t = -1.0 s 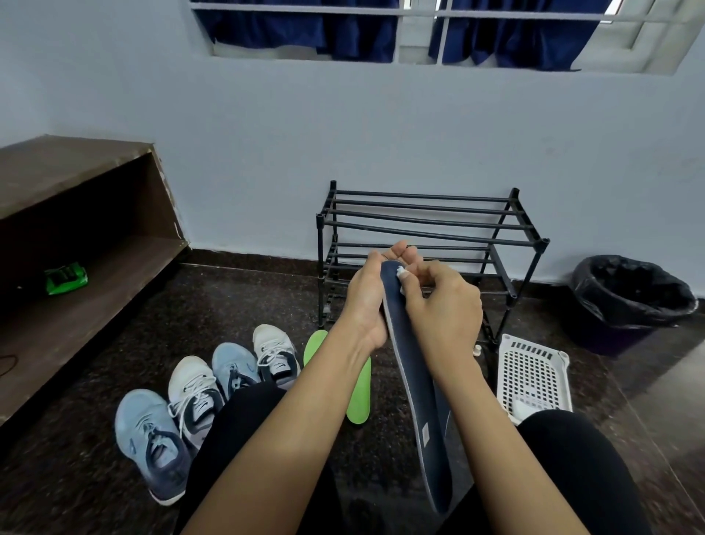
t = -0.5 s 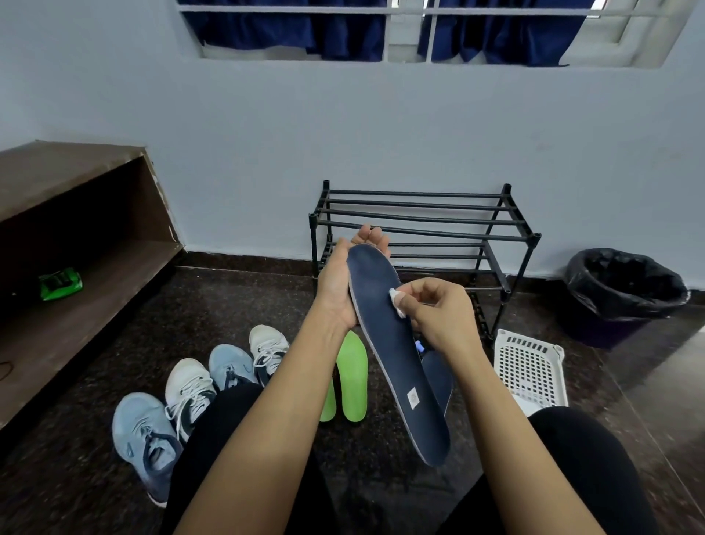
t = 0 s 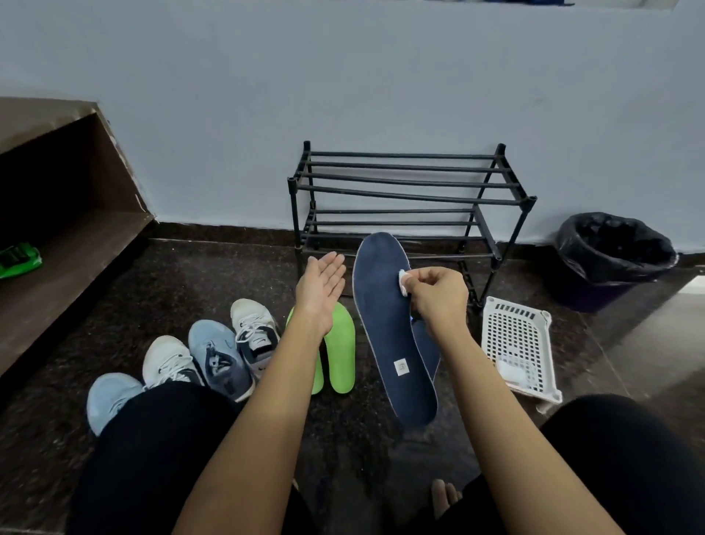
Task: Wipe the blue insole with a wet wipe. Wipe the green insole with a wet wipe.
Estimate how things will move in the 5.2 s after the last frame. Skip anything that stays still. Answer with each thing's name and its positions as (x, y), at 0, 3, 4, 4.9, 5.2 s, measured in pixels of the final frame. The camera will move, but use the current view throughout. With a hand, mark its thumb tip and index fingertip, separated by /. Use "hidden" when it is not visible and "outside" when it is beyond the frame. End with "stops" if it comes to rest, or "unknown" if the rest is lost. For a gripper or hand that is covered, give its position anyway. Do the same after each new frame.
dark blue insole: (393, 329) (381, 362) stops
folded white wet wipe: hidden hidden hidden (524, 352) (482, 291)
left hand: (316, 258)/(340, 257) (550, 276)/(556, 277) (499, 320)/(505, 323) (469, 327)/(477, 328) (424, 285)/(432, 286)
right hand: (401, 274)/(401, 285) (627, 248)/(630, 251) (513, 365)/(514, 366) (526, 349)/(529, 354) (478, 290)/(477, 287)

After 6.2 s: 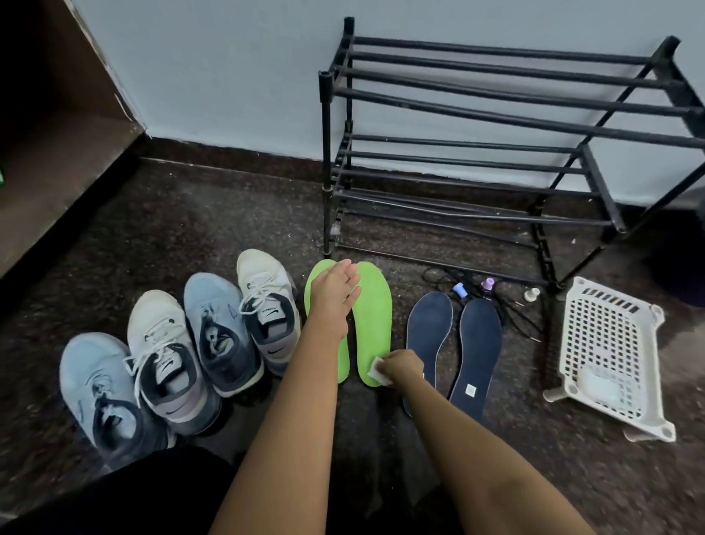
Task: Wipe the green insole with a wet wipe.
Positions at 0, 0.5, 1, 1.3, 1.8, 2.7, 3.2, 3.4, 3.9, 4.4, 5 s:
green insole: (372, 322) (375, 309) (430, 105) outside (376, 44) (385, 2) outside outside (395, 13) (384, 2) outside
folded white wet wipe: (379, 371) (384, 345) (480, 215) (541, 211) (519, 258) (459, 203) (464, 198) (480, 203) (469, 242) (466, 237) (488, 199)
left hand: (348, 265)/(353, 264) (355, 246)/(361, 244) (315, 74)/(342, 79) (315, 72)/(488, 134) outside/(563, 39) outside/(561, 18) outside/(559, 9) outside/(582, 49) outside/(568, 51) outside/(554, 36) outside/(583, 56)
right hand: (380, 362)/(380, 371) (385, 347)/(381, 350) (489, 202)/(474, 202) (546, 170)/(521, 175) (517, 223)/(494, 229) (460, 220)/(429, 199) (459, 210)/(442, 190) (486, 217)/(452, 188) (471, 242)/(436, 224) (465, 238)/(434, 227) (508, 214)/(468, 195)

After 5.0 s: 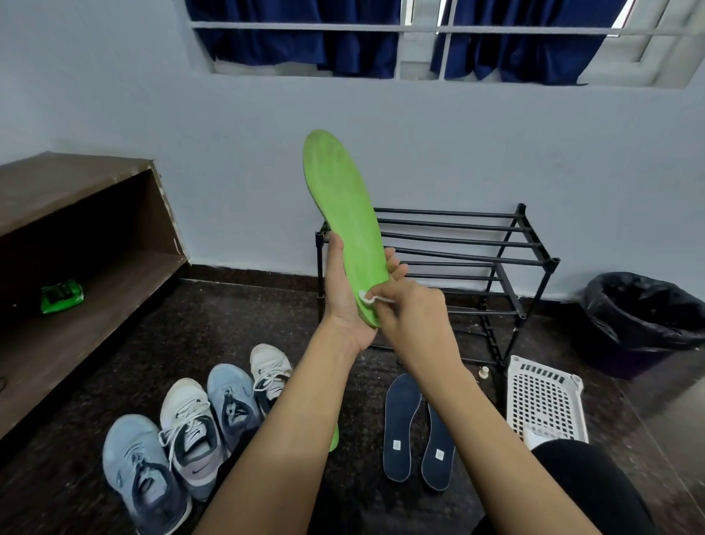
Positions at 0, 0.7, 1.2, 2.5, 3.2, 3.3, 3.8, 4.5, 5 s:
green insole: (349, 224) (351, 222) (350, 225) (354, 231) (356, 224) (361, 230) (361, 237) (344, 231) (340, 233)
folded white wet wipe: (371, 298) (376, 307) (376, 311) (377, 309) (374, 308) (373, 302) (370, 307) (366, 324) (368, 328)
left hand: (338, 231)/(397, 254) (341, 230)/(398, 253) (341, 232)/(398, 253) (343, 234)/(401, 257) (345, 233)/(404, 259) (348, 235)/(407, 261) (350, 236)/(409, 262) (336, 231)/(395, 255) (340, 235)/(393, 257)
right hand: (378, 303)/(365, 297) (376, 305)/(368, 302) (378, 307)/(371, 306) (380, 305)/(373, 305) (377, 309)/(370, 304) (379, 308)/(368, 299) (378, 312)/(364, 305) (370, 322)/(360, 319) (376, 329)/(362, 322)

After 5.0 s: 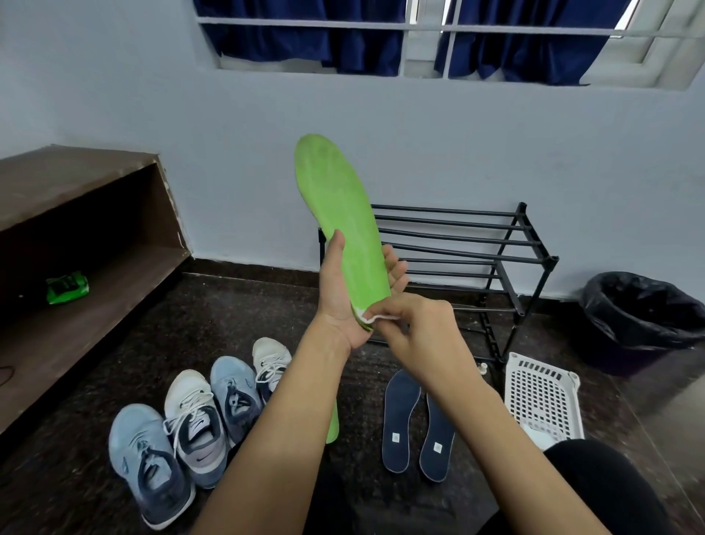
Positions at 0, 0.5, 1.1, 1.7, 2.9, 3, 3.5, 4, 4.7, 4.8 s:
green insole: (345, 227) (373, 228) (365, 228) (356, 241) (364, 231) (358, 234) (358, 228) (357, 233) (355, 230) (359, 225)
folded white wet wipe: (370, 319) (389, 330) (390, 302) (374, 319) (379, 299) (375, 315) (374, 318) (375, 314) (381, 312) (387, 297)
left hand: (344, 229)/(395, 251) (372, 238)/(418, 269) (369, 240)/(413, 266) (355, 239)/(404, 263) (372, 239)/(413, 270) (365, 238)/(407, 266) (365, 235)/(408, 264) (363, 238)/(407, 266) (364, 237)/(407, 261) (371, 239)/(410, 264)
right hand: (378, 321)/(365, 314) (397, 333)/(382, 324) (400, 314)/(389, 305) (384, 323)/(371, 315) (389, 306)/(378, 301) (373, 316)/(365, 310) (370, 318)/(364, 313) (373, 314)/(365, 307) (391, 317)/(378, 311) (398, 306)/(387, 300)

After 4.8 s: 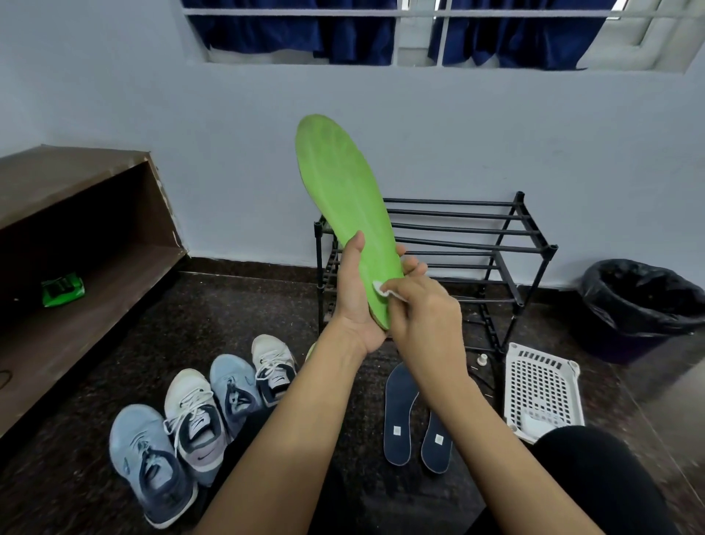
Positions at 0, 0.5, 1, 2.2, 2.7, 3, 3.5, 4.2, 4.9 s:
green insole: (352, 217) (350, 218) (353, 221) (354, 223) (350, 228) (342, 225) (342, 225) (352, 232) (347, 233)
folded white wet wipe: (383, 290) (373, 302) (372, 298) (376, 298) (377, 294) (375, 299) (376, 304) (384, 288) (384, 297)
left hand: (365, 231)/(406, 256) (363, 232)/(402, 257) (364, 236)/(403, 260) (385, 235)/(411, 254) (371, 238)/(402, 260) (362, 237)/(394, 258) (369, 235)/(397, 254) (376, 236)/(404, 259) (356, 236)/(401, 254)
right hand: (395, 299)/(383, 293) (382, 308)/(368, 297) (380, 304)/(366, 293) (383, 304)/(373, 299) (385, 305)/(376, 297) (385, 309)/(375, 302) (383, 309)/(374, 303) (396, 293)/(388, 294) (392, 307)/(383, 299)

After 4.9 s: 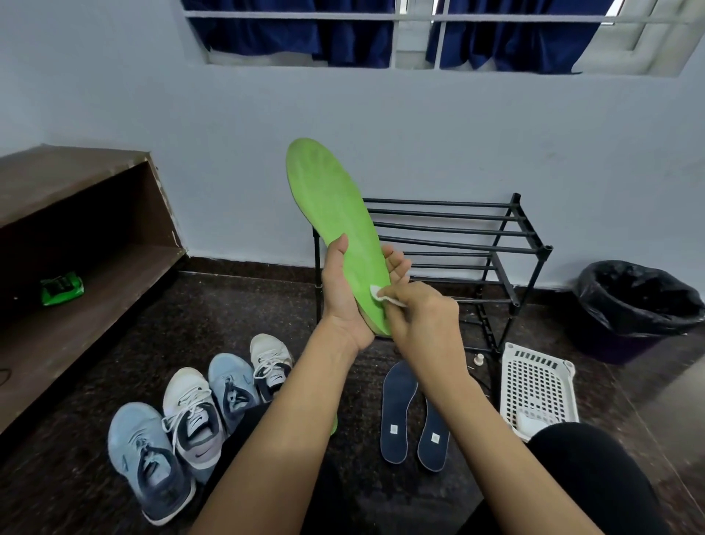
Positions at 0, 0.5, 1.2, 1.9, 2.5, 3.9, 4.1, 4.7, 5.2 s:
folded white wet wipe: (380, 295) (367, 292) (363, 314) (369, 298) (366, 296) (362, 310) (375, 287) stops
left hand: (353, 235)/(396, 253) (366, 238)/(402, 259) (351, 225)/(394, 243) (369, 236)/(396, 256) (365, 236)/(389, 257) (350, 232)/(377, 249) (375, 235)/(394, 259) (375, 238)/(395, 255) (369, 236)/(394, 251)
right hand: (388, 304)/(379, 297) (378, 299)/(366, 288) (365, 315)/(355, 309) (378, 302)/(364, 294) (374, 302)/(361, 293) (369, 314)/(355, 307) (382, 294)/(373, 286) (385, 299)/(374, 291) (384, 293)/(373, 289)

